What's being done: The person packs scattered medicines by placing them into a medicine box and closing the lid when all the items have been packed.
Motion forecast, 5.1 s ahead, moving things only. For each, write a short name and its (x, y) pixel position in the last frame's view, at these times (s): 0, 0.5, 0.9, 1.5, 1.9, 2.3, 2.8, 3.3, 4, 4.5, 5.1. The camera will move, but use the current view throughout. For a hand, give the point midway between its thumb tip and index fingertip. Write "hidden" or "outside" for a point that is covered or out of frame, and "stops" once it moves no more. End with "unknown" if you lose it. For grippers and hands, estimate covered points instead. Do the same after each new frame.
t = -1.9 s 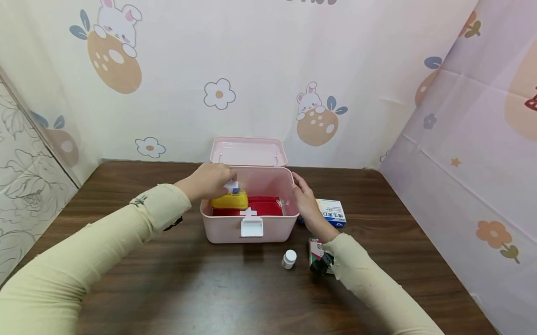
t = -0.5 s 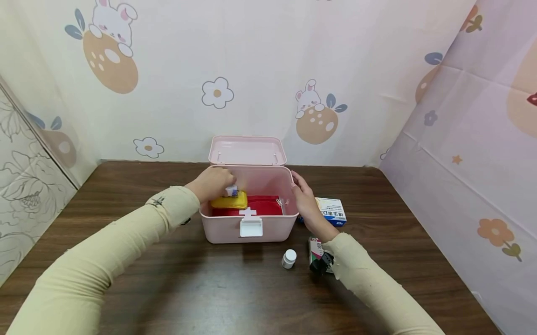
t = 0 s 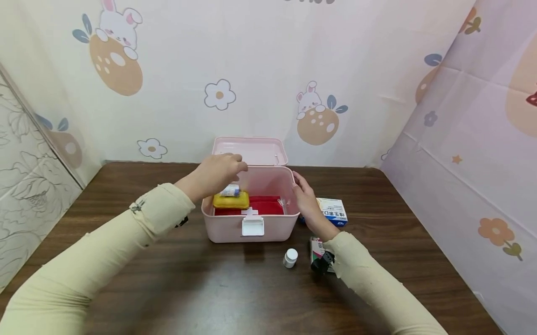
small white pill bottle: (290, 258) (290, 258) (290, 260) (291, 264) (284, 265) (267, 220) (257, 179) (259, 170) (260, 183) (255, 195) (253, 198)
left hand: (250, 180) (301, 231) (307, 268) (301, 266) (295, 270) (279, 226) (268, 184) (270, 175) (272, 184) (269, 193) (269, 194)

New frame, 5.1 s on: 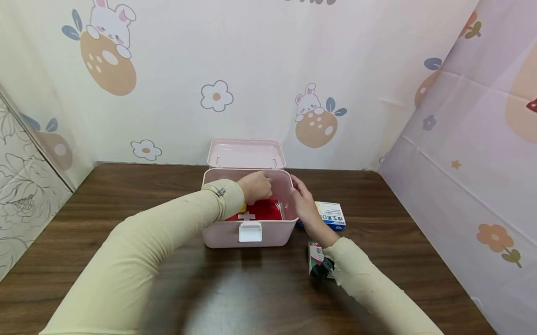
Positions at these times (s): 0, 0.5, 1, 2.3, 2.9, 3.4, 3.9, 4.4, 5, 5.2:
blue, white and orange medicine carton: (327, 216) (327, 216) (327, 216) (327, 216) (327, 216) (327, 216) (320, 215) (329, 205) (334, 188) (329, 183)
left hand: (267, 197) (265, 193) (248, 167) (212, 183) stops
right hand: (300, 182) (300, 182) (300, 181) (300, 181) (307, 180) (317, 208) (320, 213) (330, 201) (332, 184) (326, 180)

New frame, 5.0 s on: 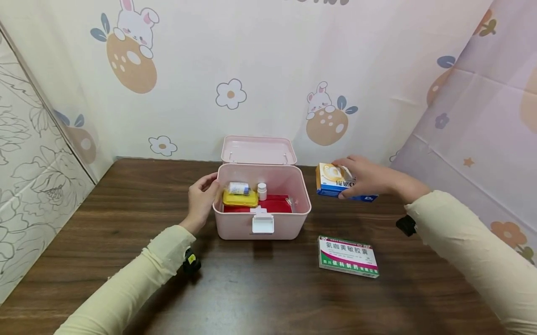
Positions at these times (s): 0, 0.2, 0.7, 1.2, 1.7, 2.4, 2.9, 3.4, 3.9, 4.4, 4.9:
blue, white and orange medicine carton: (345, 182) (340, 177) (313, 169) (280, 179) (274, 192) (276, 201) (275, 205) (272, 208) stops
right hand: (343, 180) (337, 175) (310, 168) (275, 177) (269, 190) (274, 201) (275, 205) (274, 207) stops

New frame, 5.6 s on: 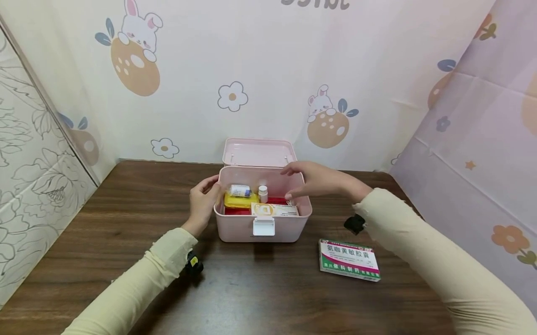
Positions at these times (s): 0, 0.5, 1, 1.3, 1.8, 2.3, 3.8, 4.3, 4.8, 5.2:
green, white and magenta medicine carton: (349, 261) (349, 261) (349, 261) (349, 261) (349, 261) (349, 259) (311, 181) (285, 180) (273, 193) (274, 203)
right hand: (291, 187) (326, 193) (338, 221) (339, 239) (344, 261) (346, 258) (307, 181) (282, 180) (268, 193) (270, 200)

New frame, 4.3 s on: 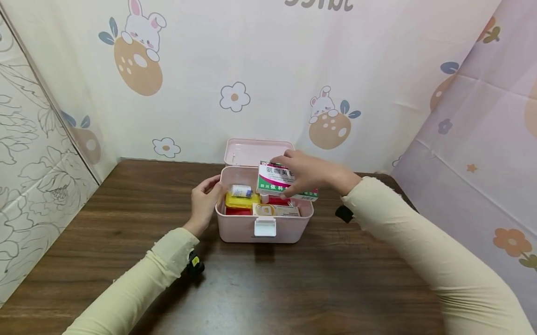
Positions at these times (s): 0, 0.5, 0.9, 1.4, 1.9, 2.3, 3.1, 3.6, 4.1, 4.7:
green, white and magenta medicine carton: (287, 181) (275, 194) (275, 203) (276, 207) stops
left hand: (229, 180) (229, 180) (228, 180) (228, 180) (228, 180) (229, 180) (228, 179) (215, 157) (219, 152) (234, 155)
right hand: (283, 181) (270, 194) (272, 201) (274, 207) (275, 207) (274, 209) (287, 189) (306, 155) (310, 148) (302, 156)

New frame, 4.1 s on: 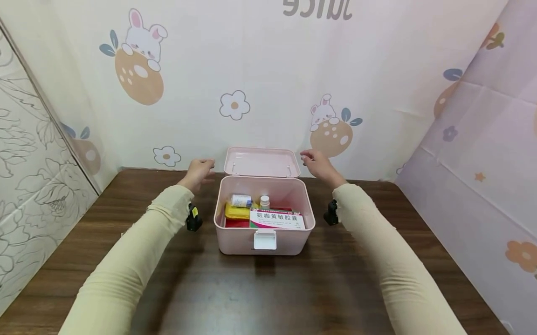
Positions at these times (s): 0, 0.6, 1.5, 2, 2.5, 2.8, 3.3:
left hand: (219, 161) (234, 163) (233, 154) (231, 149) stops
right hand: (311, 155) (303, 163) (308, 154) (310, 150) stops

